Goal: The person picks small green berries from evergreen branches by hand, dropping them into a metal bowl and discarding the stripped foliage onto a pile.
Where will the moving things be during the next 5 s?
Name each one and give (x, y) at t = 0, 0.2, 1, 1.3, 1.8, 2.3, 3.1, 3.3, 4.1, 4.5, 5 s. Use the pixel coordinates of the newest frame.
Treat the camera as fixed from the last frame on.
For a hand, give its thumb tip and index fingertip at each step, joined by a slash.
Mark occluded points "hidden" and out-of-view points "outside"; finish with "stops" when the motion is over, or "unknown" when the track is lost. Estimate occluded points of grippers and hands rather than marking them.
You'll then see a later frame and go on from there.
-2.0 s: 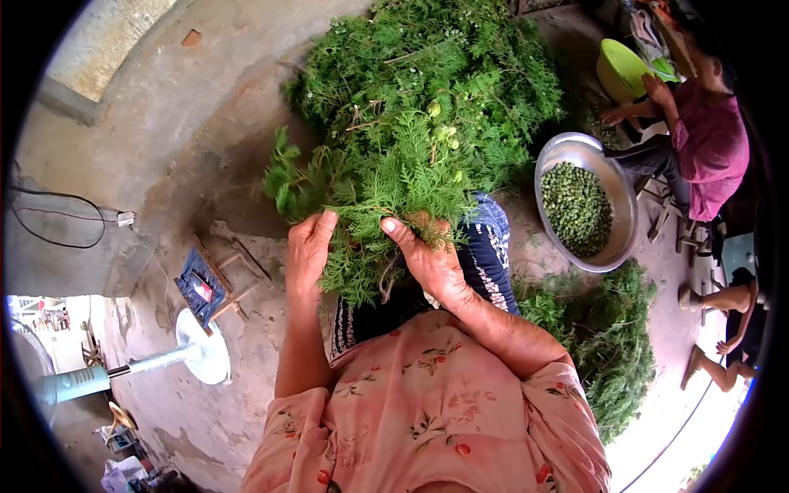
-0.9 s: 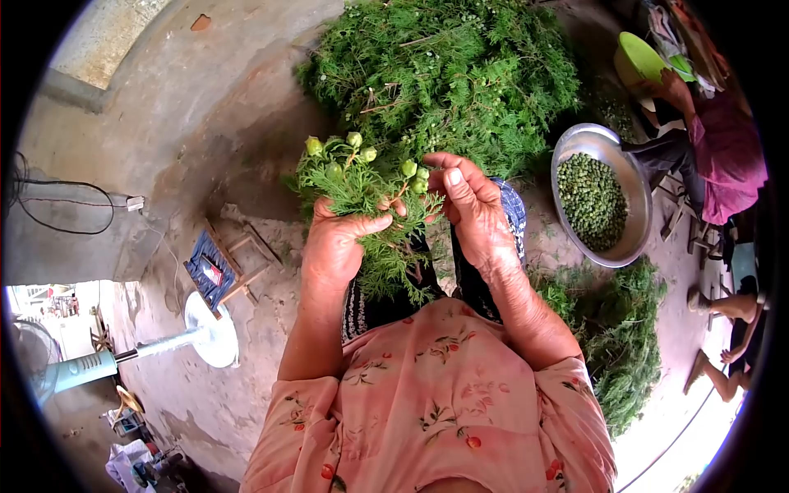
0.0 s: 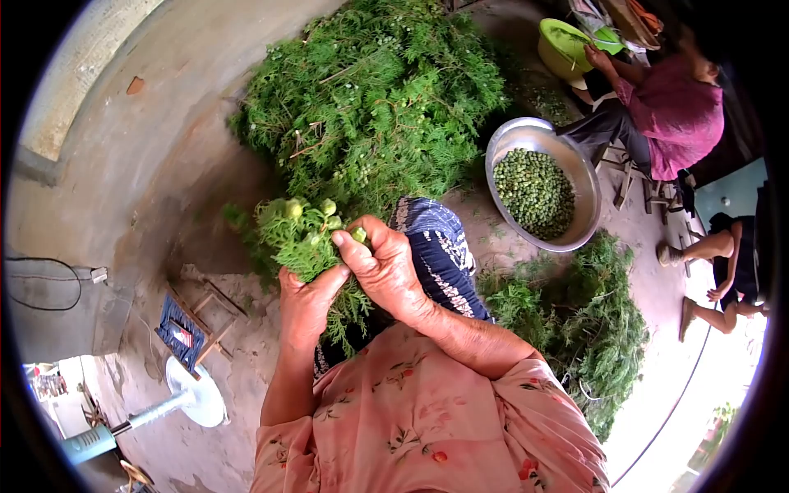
large evergreen branch: (308, 246) (309, 249) (311, 246) (308, 248) (319, 247) (315, 255) (336, 262) (338, 260) (326, 258) (312, 256) (347, 259)
handful of green berries: (357, 234) (379, 228) (435, 212) (545, 171) hidden hidden hidden hidden hidden hidden hidden
left hand: (344, 264)/(335, 238) (343, 267)/(330, 234) (305, 247)/(308, 235) (303, 244)/(304, 230) (329, 245)/(329, 232) (338, 257)/(340, 251) (356, 261)/(357, 257) (357, 257)/(357, 257) (332, 251)/(331, 237) (320, 245)/(317, 232) (364, 254)/(359, 242)
right hand: (338, 238)/(351, 251) (352, 215)/(356, 239) (447, 191)/(434, 196) (563, 162)/(552, 158) (491, 164)/(481, 152) (329, 272)/(327, 200) (349, 210)/(358, 237) (348, 205)/(356, 226) (369, 193)/(367, 198) (361, 210)/(343, 226) (356, 223)/(369, 223)

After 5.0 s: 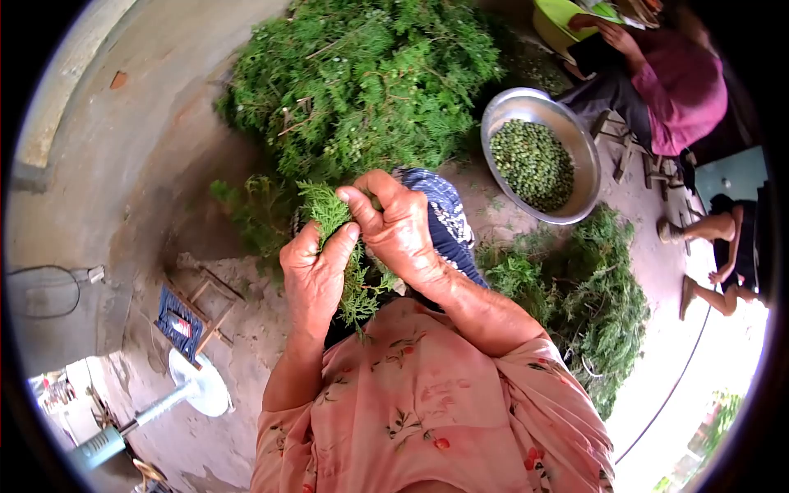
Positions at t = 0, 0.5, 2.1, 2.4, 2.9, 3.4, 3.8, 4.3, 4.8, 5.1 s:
large evergreen branch: (335, 234) (335, 222) (305, 165) (338, 126) (366, 124) (528, 164) (633, 265) hidden hidden hidden
left hand: (352, 227)/(347, 215) (340, 213)/(339, 197) (317, 162)/(300, 128) (416, 250)/(392, 206) (309, 182)/(298, 163) (299, 167)/(305, 154) (311, 166)/(316, 155) (261, 183)/(266, 172) (215, 180)/(220, 172) (234, 125)/(239, 122)
right hand: (343, 195)/(358, 194) (493, 158)/(492, 169) (344, 216)/(318, 210) (376, 184)/(374, 175) (445, 176)/(429, 171) (522, 199)/(524, 207) (634, 292)/(627, 287) (548, 218)/(563, 204) (463, 215)/(462, 194) (425, 179)/(424, 166)

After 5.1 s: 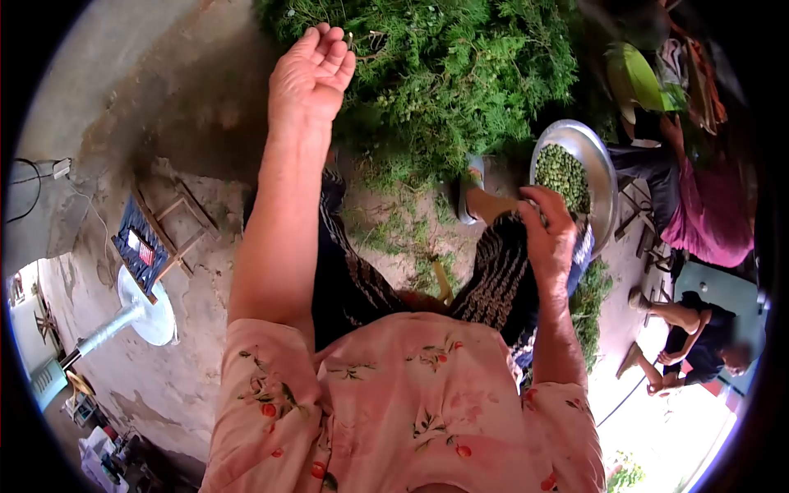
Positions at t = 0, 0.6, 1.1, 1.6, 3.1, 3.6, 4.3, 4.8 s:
small evergreen sprig: hidden hidden hidden (384, 19) outside (406, 2) (422, 3) (404, 4)
left hand: (314, 31)/(323, 29) (306, 9)/(314, 10) (265, 15)/(276, 11) (266, 16)/(277, 11) (388, 3)/(386, 4) (437, 17)/(436, 14) (440, 12)/(439, 17) (433, 10)/(434, 16)
right hand: (521, 206)/(524, 192) (474, 87)/(473, 84) (406, 44)/(411, 43) (388, 42)/(388, 45) (396, 30)/(402, 23) (442, 5)/(443, 3) outside (437, 13)/(437, 14)

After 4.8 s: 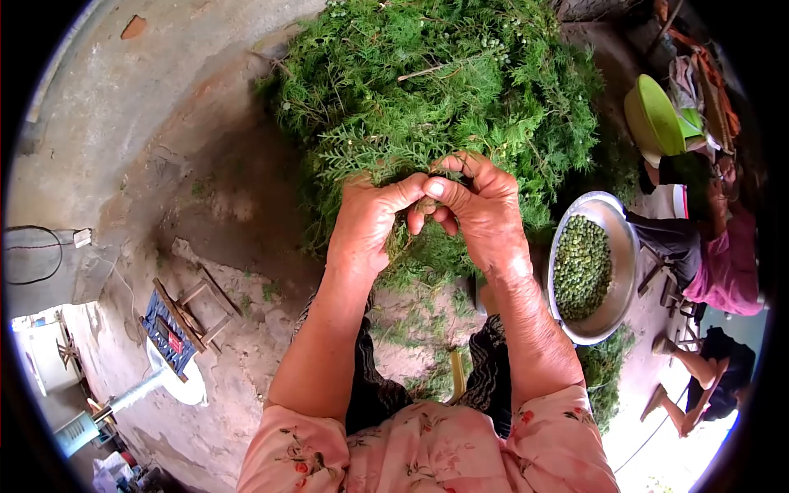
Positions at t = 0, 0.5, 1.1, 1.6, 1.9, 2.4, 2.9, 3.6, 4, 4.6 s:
small evergreen sprig: (388, 166) (355, 178) (374, 177) (405, 154) (395, 151) (417, 162) (417, 163) (430, 173) (438, 175) (443, 177)
left hand: (425, 175)/(428, 177) (342, 142)/(362, 148) (306, 146)/(346, 175) (380, 152)/(357, 191) (417, 174)/(416, 176) (421, 186)/(421, 180) (431, 199)/(427, 198) (442, 193)/(430, 192) (454, 197)/(444, 197) (465, 206)/(458, 206)
right hand: (430, 181)/(433, 170) (502, 146)/(481, 168) (417, 192)/(419, 203) (416, 194)/(417, 194) (413, 197)/(411, 194) (492, 147)/(463, 155) (468, 160)/(441, 175) (475, 162)/(459, 183) (486, 157)/(455, 164) (477, 162)/(464, 175)

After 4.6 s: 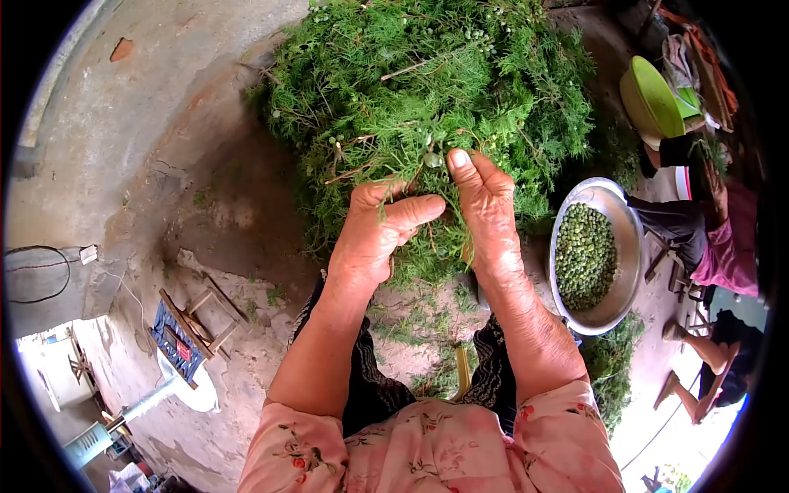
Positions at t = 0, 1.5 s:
small evergreen sprig: (417, 173) (396, 186)
left hand: (440, 200)/(433, 201) (402, 193)/(405, 180)
right hand: (451, 154)/(440, 169) (506, 132)/(485, 132)

